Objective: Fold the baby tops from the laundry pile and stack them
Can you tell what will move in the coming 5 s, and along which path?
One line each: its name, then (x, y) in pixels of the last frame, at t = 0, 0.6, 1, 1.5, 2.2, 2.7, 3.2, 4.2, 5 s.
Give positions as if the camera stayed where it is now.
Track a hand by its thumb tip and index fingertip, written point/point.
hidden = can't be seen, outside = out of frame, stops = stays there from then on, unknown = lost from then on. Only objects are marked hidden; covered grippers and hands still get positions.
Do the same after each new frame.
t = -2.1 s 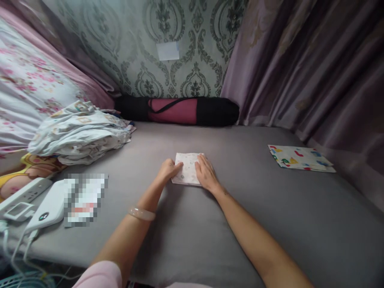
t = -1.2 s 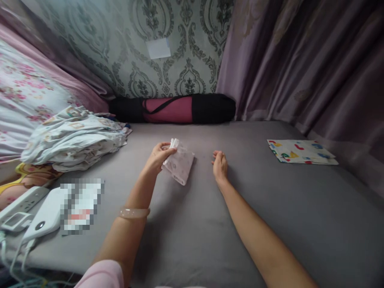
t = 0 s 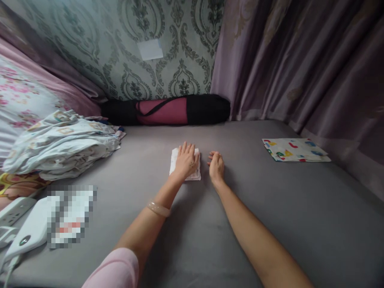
pale pink patterned baby top: (185, 164) (188, 165) (188, 165) (188, 165) (185, 163) (185, 163) (187, 164) (230, 166) (303, 140)
left hand: (197, 153)/(195, 145) (196, 152)/(193, 146) (184, 157)/(179, 150) (175, 156)/(174, 155) (181, 157)/(174, 153) (181, 155)/(180, 149) (183, 153)/(181, 148) (188, 157)/(186, 156) (189, 164)/(183, 159)
right hand: (218, 152)/(210, 152) (218, 152)/(209, 152) (216, 151)/(208, 153) (206, 159)/(203, 160) (193, 162)/(199, 161) (194, 162)/(198, 162) (197, 161)/(200, 158) (236, 160)/(234, 158) (311, 135)/(309, 130)

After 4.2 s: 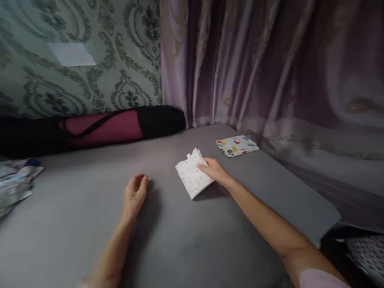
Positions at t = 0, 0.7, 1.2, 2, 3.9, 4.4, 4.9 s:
pale pink patterned baby top: (194, 174) (241, 137) (235, 142) (239, 143) hidden hidden hidden
left hand: (148, 177)/(147, 175) (152, 184)/(144, 179) (152, 185)/(144, 179) (151, 185)/(144, 179) (151, 181)/(144, 175) (121, 191)/(127, 185) outside
right hand: (198, 166)/(196, 165) (244, 133)/(243, 129) (240, 134)/(239, 133) (233, 136)/(233, 135) unknown

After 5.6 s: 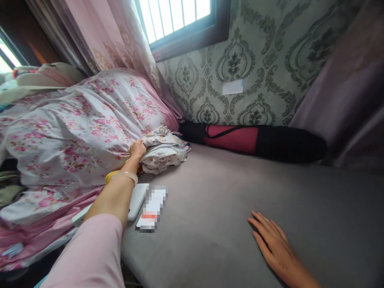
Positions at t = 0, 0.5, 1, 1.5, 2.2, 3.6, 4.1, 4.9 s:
white lion-print baby top: (154, 138) (180, 137) (246, 180) (291, 223) (307, 255) (305, 242) (311, 204) (321, 196)
left hand: (144, 145)/(144, 142) (176, 125)/(180, 121) (239, 144)/(245, 140) (272, 181)/(276, 177) (298, 221)/(298, 225) (256, 180)/(254, 183) (279, 136)/(268, 137) (282, 140)/(274, 141)
right hand: (255, 234)/(247, 220) (255, 234)/(247, 220) (279, 215)/(269, 200) (321, 218)/(306, 224) (303, 226)/(290, 210) (328, 224)/(312, 214) outside (381, 169)/(352, 165)

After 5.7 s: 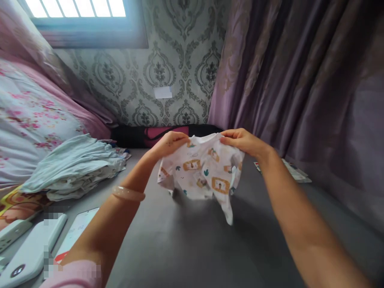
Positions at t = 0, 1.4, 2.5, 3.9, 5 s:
white lion-print baby top: (203, 168) (202, 159) (211, 219) (197, 202) (198, 201)
left hand: (192, 135)/(191, 139) (187, 136)/(185, 139) (173, 164)/(176, 163) (186, 165)/(184, 164) (185, 165)/(182, 166)
right hand: (220, 140)/(216, 139) (220, 129)/(219, 132) (232, 160)/(227, 159) (209, 167)/(211, 167) (205, 164)/(206, 164)

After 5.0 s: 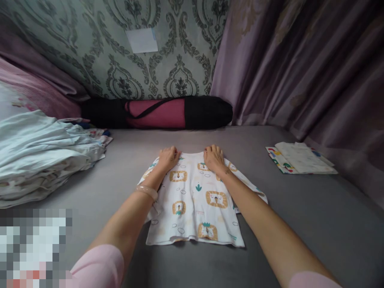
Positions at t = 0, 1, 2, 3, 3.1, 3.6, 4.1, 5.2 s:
left hand: (180, 152)/(177, 153) (212, 162)/(218, 161) (227, 172)/(224, 160) (230, 177)/(227, 164) (230, 177)/(227, 163) (230, 177)/(226, 162) (228, 167)/(227, 163) (226, 174)/(224, 160)
right hand: (205, 152)/(206, 151) (255, 190)/(265, 201) (288, 188)/(278, 187) (227, 156)/(227, 159) (227, 155)/(227, 157) (234, 159)/(239, 161) (277, 164)/(277, 165) (225, 165)/(223, 157)

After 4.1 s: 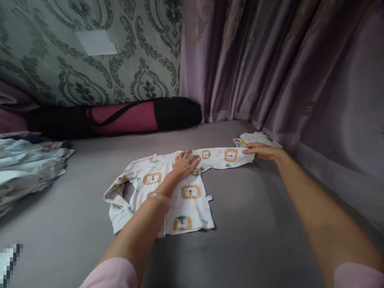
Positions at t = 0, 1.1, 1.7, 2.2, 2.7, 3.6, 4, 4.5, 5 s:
left hand: (199, 160)/(199, 157) (199, 167)/(197, 155) (204, 169)/(198, 155) (202, 167)/(198, 155) (107, 184)/(105, 183) (108, 214)/(101, 221) (56, 192)/(62, 183) unknown
right hand: (240, 151)/(240, 153) (197, 159)/(196, 152) (219, 161)/(221, 154) (227, 161)/(232, 154) (196, 153)/(197, 144) (136, 168)/(140, 160) (135, 169)/(140, 160) (134, 170)/(138, 160) (134, 170)/(137, 160)

